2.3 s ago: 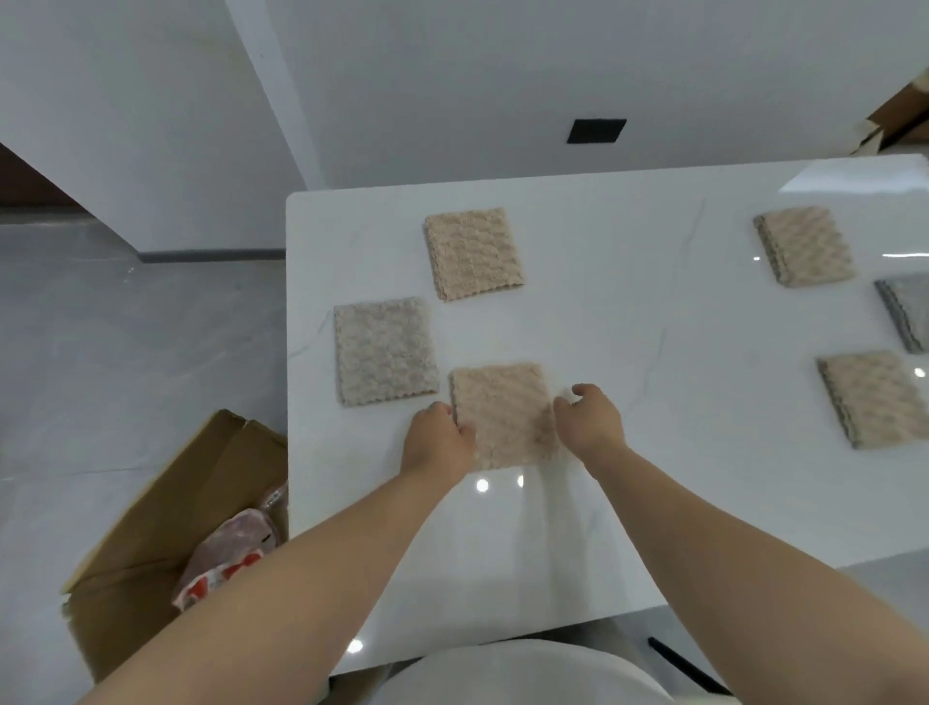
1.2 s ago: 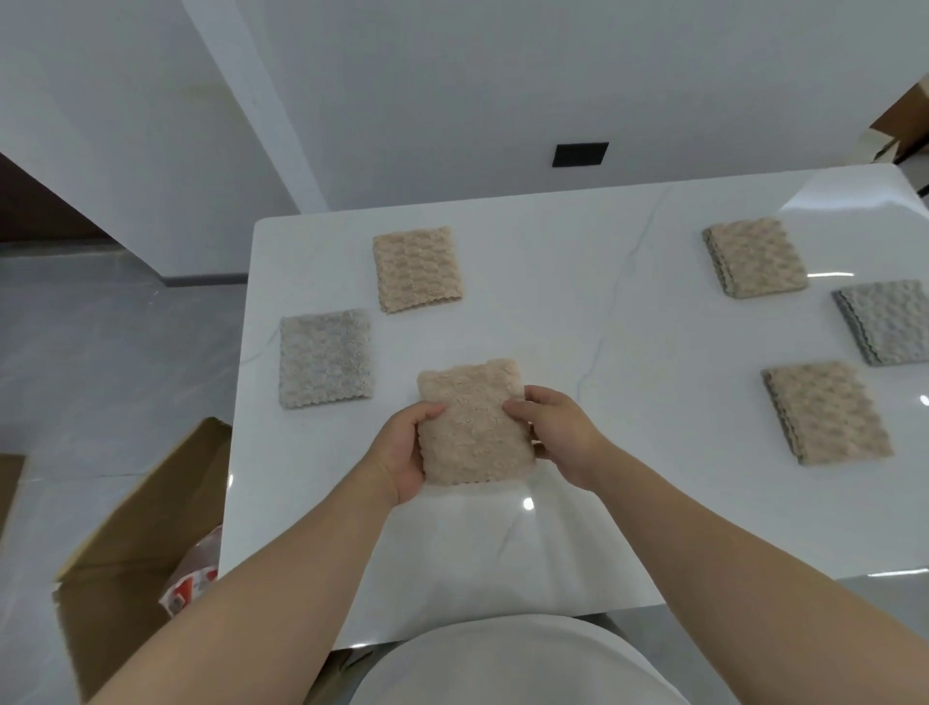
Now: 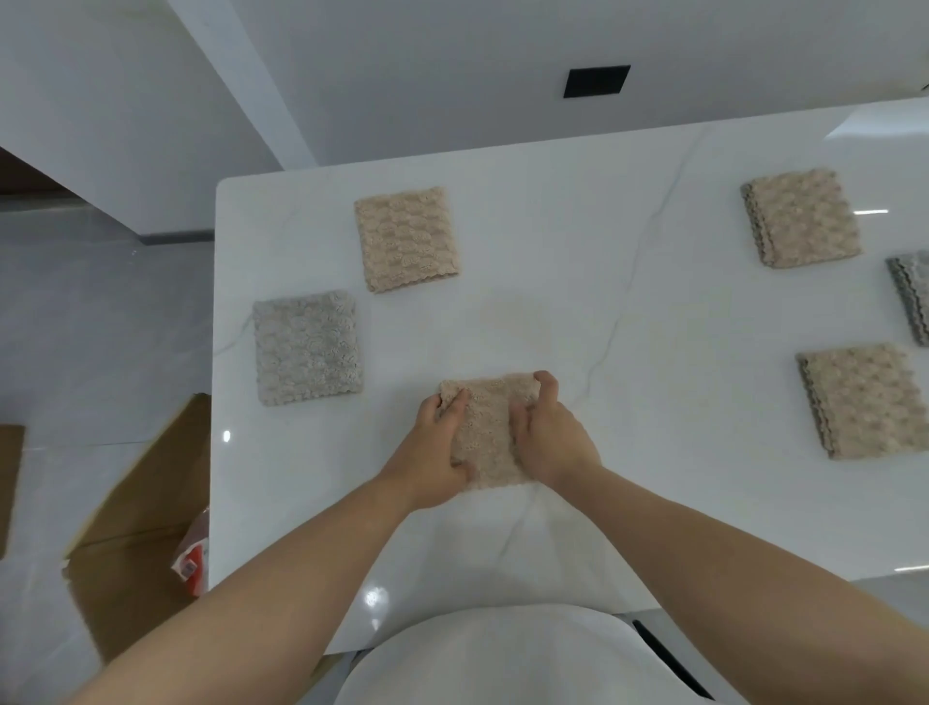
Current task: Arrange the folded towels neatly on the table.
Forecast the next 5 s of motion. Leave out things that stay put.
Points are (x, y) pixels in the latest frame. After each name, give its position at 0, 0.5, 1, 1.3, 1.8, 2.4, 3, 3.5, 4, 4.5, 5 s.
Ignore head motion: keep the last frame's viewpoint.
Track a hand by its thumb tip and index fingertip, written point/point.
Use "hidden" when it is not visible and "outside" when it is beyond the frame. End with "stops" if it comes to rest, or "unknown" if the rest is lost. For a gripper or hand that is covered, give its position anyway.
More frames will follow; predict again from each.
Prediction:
beige folded towel: (406, 238) (406, 238) (406, 238) (406, 238) (406, 238) (410, 235) (479, 229) stops
left hand: (475, 464)/(463, 389) (473, 460)/(461, 390) (474, 470)/(465, 391) (475, 476)/(465, 391) (441, 333)/(428, 299) (382, 269)/(385, 228) (448, 252)/(442, 215) (478, 261)/(469, 199) (478, 264)/(473, 200) (425, 273)/(408, 218) (281, 358)/(272, 312)
right hand: (521, 402)/(535, 379) (519, 416)/(521, 373) (517, 460)/(519, 385) (523, 476)/(521, 388) (508, 357)/(507, 343) (460, 244)/(443, 228) (519, 237)/(514, 207) (497, 257)/(497, 193) (495, 258)/(499, 191) (498, 242)/(474, 185) (341, 336)/(331, 297)

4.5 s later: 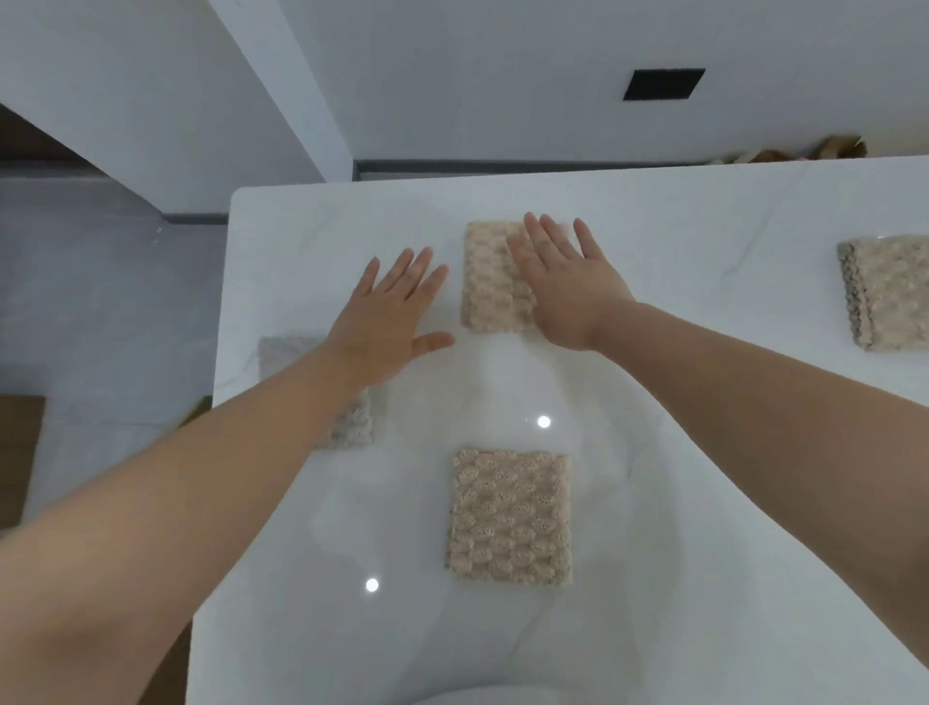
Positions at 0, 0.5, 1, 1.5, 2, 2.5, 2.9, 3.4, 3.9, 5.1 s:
gray folded towel: (316, 392) (325, 391) (366, 387) (382, 390) (375, 387) stops
left hand: (451, 331)/(438, 261) (281, 412)/(275, 357) (321, 427)/(323, 365) (352, 434)/(352, 347) (351, 433)/(340, 350) (412, 558)/(423, 502) (610, 647)/(623, 587) (855, 635)/(828, 581) outside outside
right hand: (539, 298)/(518, 230) (350, 395)/(342, 347) (398, 416)/(381, 346) (390, 439)/(392, 346) (390, 434)/(396, 349) (493, 522)/(482, 477) (677, 617)/(673, 567) outside/(921, 546) outside outside

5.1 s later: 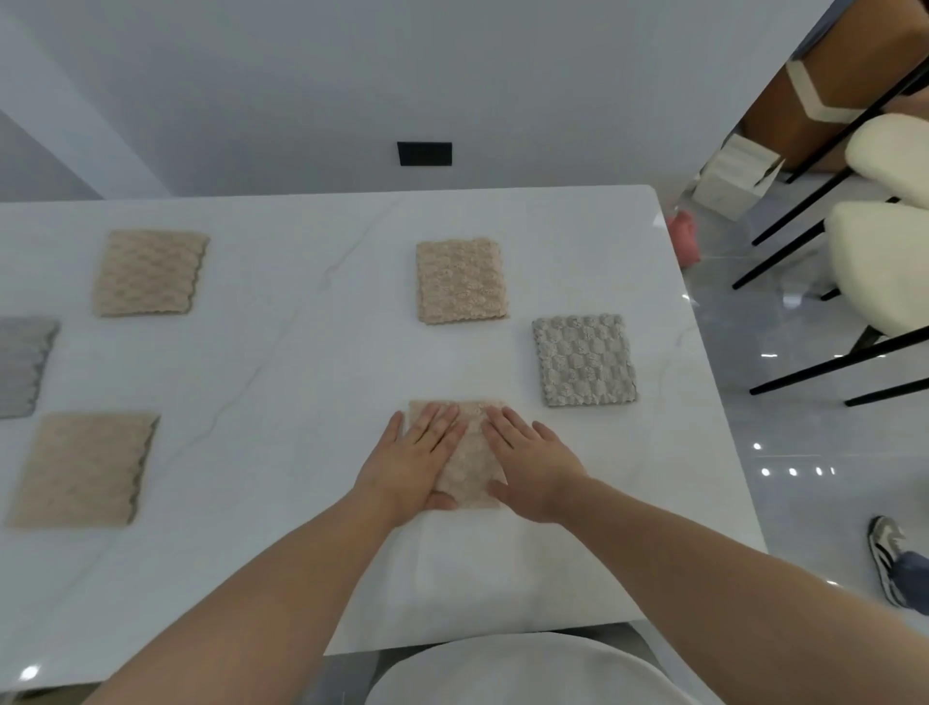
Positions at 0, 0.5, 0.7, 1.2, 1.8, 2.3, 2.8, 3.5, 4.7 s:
left hand: (462, 497)/(459, 416) (447, 483)/(436, 409) (445, 484)/(434, 408) (448, 444)/(440, 382) (457, 294)/(443, 241) (443, 302)/(435, 242) (445, 308)/(434, 245) (466, 300)/(454, 258) (582, 379)/(576, 325)
right hand: (485, 477)/(485, 414) (481, 480)/(480, 407) (481, 480)/(483, 406) (475, 463)/(478, 400) (487, 295)/(485, 248) (465, 298)/(467, 245) (464, 304)/(469, 247) (517, 286)/(523, 237) (632, 348)/(629, 296)

